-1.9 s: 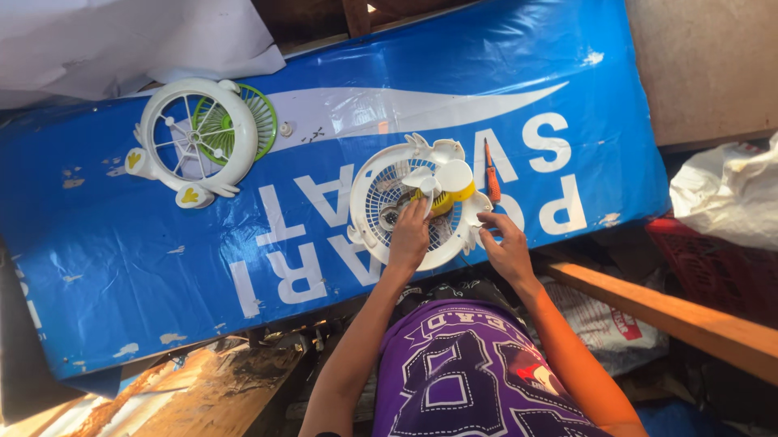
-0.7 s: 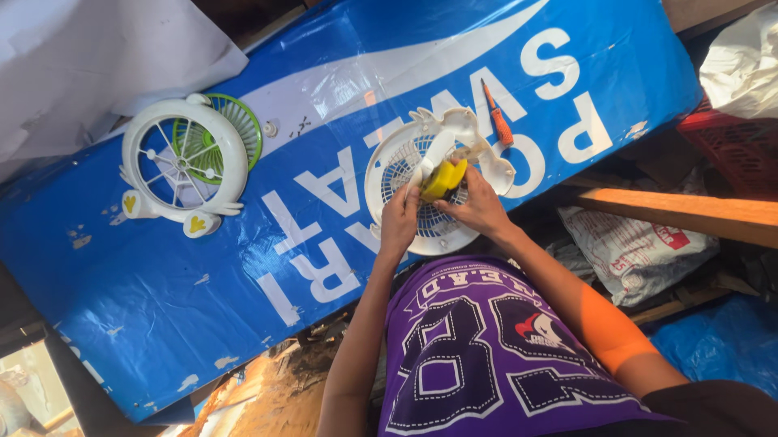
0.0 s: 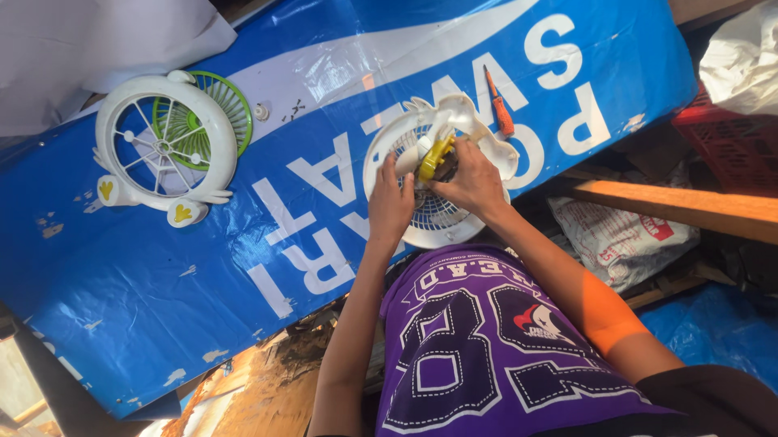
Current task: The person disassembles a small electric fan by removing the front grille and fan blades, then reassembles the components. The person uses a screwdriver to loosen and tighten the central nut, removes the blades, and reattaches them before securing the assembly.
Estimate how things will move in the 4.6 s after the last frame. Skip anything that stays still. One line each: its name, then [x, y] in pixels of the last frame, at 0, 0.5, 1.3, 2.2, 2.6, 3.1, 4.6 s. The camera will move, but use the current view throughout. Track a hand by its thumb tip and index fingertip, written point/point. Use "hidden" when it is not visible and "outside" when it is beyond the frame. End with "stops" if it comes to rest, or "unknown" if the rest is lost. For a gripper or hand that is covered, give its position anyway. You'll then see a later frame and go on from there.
fan motor with yellow bracket and white blades: [436, 157] [414, 160] [404, 152] [456, 174] [453, 176] stops
left hand: [411, 173]/[393, 151] [413, 169]/[394, 151] [400, 156]/[386, 147] [411, 184]/[414, 165] [409, 171]/[413, 167] [426, 185]/[421, 180] [335, 191]/[326, 184]
right hand: [428, 184]/[451, 142] [423, 193]/[431, 137] [430, 189]/[437, 146] [481, 179]/[499, 154] [477, 176]/[494, 152] [487, 150]/[456, 140] [344, 182]/[344, 178]

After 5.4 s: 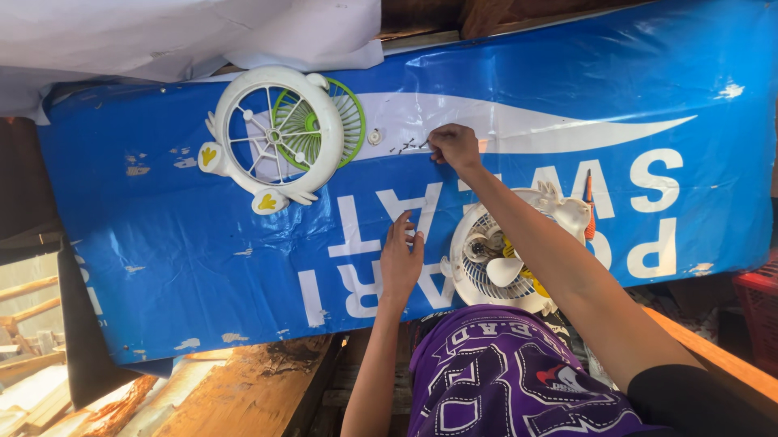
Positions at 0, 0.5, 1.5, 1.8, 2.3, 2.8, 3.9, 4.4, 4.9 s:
white rear fan grille housing: [517, 252] [518, 253] [534, 255] stops
fan motor with yellow bracket and white blades: [519, 263] [519, 263] [520, 256] [523, 259] [511, 261] [505, 263] [539, 295] [530, 297] [524, 299]
left hand: [419, 235]/[408, 212] [456, 244]/[458, 228] [509, 261]/[511, 236] [510, 258]/[508, 244] [500, 270]/[506, 243] [496, 261]/[500, 248] [508, 285]/[518, 262] [510, 291]/[507, 272] [503, 287]/[505, 276]
right hand: [430, 137]/[429, 139] [564, 195]/[555, 189] [557, 273]/[552, 257] [535, 288]/[544, 263] [536, 279]/[536, 255] [522, 258]/[517, 255] [543, 294]/[527, 267] [553, 295]/[531, 268] [558, 295]/[534, 265]

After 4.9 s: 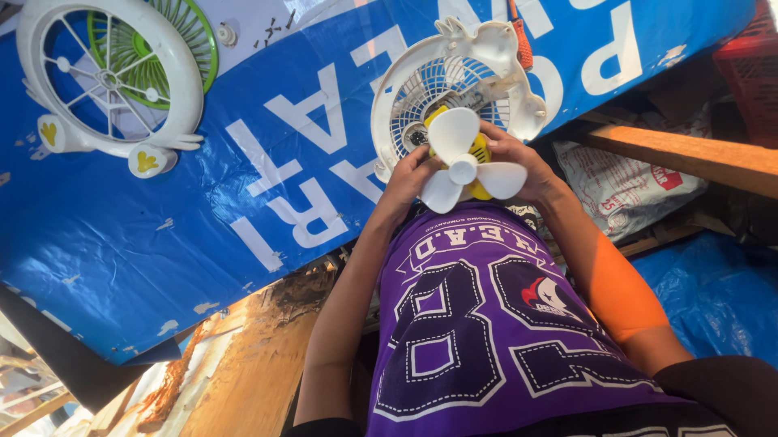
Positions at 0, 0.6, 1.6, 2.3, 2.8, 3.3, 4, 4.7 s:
white rear fan grille housing: [451, 107] [451, 107] [486, 124] [486, 126] [484, 128] [482, 130] [489, 132] [503, 123]
fan motor with yellow bracket and white blades: [464, 163] [459, 163] [458, 136] [455, 148] [452, 148] [458, 149] [461, 147] [477, 135]
left hand: [438, 159]/[443, 146] [429, 152]/[441, 142] [412, 106]/[407, 95] [449, 151]/[440, 122] [447, 167]/[443, 115] [453, 170]/[449, 127] [461, 168]/[455, 115] [470, 147]/[453, 125]
right hand: [490, 145]/[464, 121] [481, 148]/[466, 125] [467, 155]/[486, 114] [466, 166]/[472, 130] [467, 173]/[471, 133] [474, 168]/[476, 136] [477, 168]/[480, 139] [491, 161]/[498, 136]

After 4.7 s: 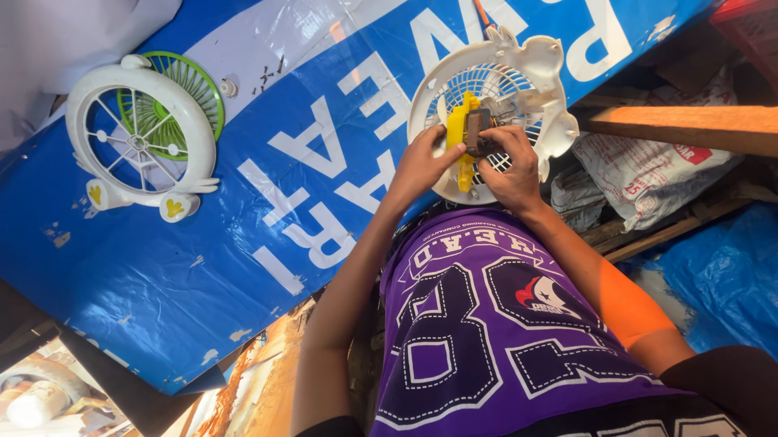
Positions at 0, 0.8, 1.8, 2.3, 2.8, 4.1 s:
fan motor with yellow bracket and white blades: [466, 136] [460, 134] [462, 134] [463, 132] [457, 131] [483, 126]
left hand: [461, 149]/[444, 129] [444, 145]/[443, 136] [449, 158]/[447, 144] [450, 159]/[445, 139] [443, 151]/[441, 133] [417, 137]/[416, 119]
right hand: [482, 159]/[483, 135] [484, 160]/[480, 135] [483, 160]/[482, 138] [481, 158]/[481, 135] [478, 158]/[473, 129] [503, 144]/[506, 119]

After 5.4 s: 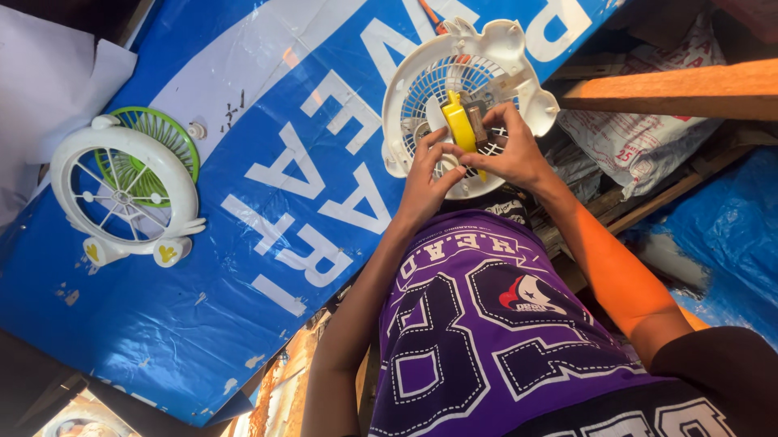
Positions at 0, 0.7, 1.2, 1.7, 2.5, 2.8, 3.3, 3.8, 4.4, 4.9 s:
white rear fan grille housing: [462, 114] [451, 115] [458, 111] [447, 107] stops
fan motor with yellow bracket and white blades: [461, 127] [462, 119] [475, 109] [430, 150] [412, 130] [412, 134] [411, 140] [444, 123] [432, 110] [421, 114]
left hand: [461, 171]/[458, 152] [400, 153]/[369, 127] [408, 162]/[378, 133] [390, 149]/[363, 115] [414, 162]/[405, 135] [419, 159]/[415, 128] [419, 179]/[421, 151] [416, 181]/[413, 156] [422, 184]/[425, 167] [423, 184]/[425, 166]
right hand: [469, 157]/[487, 120] [502, 105]/[484, 74] [517, 90]/[482, 81] [469, 111]/[447, 102] [454, 107]/[439, 93] [454, 101]/[439, 89] [458, 113]/[438, 92] [488, 104]/[473, 98] [458, 116]/[455, 112] [445, 119]/[452, 110]

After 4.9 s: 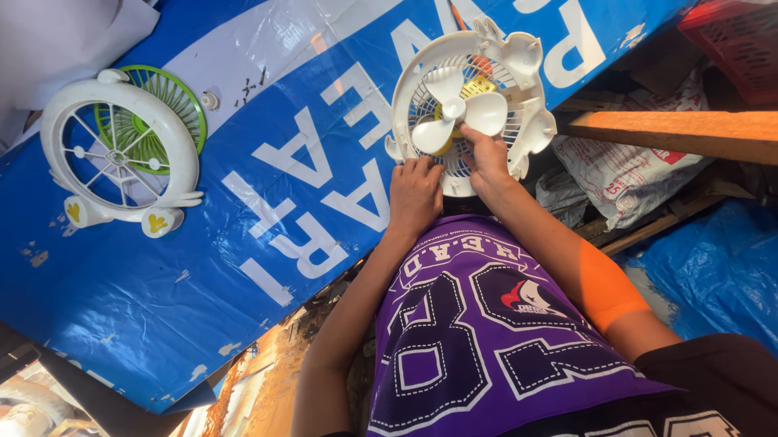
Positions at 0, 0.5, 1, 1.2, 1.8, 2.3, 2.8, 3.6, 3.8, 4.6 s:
long metal screw: hidden hidden hidden hidden [371, 132] [382, 139] [410, 159] hidden hidden [238, 118]
left hand: [438, 185]/[442, 167] [385, 170]/[384, 152] [407, 130]/[404, 121] [412, 130]/[408, 119] [382, 131]/[378, 128] [375, 183]/[358, 151] [340, 197]/[330, 170] [351, 185]/[370, 159] [356, 179]/[372, 158] [237, 116]/[226, 106]
right hand: [464, 128]/[470, 120] [504, 150]/[505, 132] [520, 147]/[523, 128] [505, 155]/[505, 136] [449, 138]/[432, 132] [400, 115]/[353, 143] [434, 49]/[311, 98] [342, 214]/[321, 164] [354, 208]/[338, 162] [413, 180]/[402, 162]

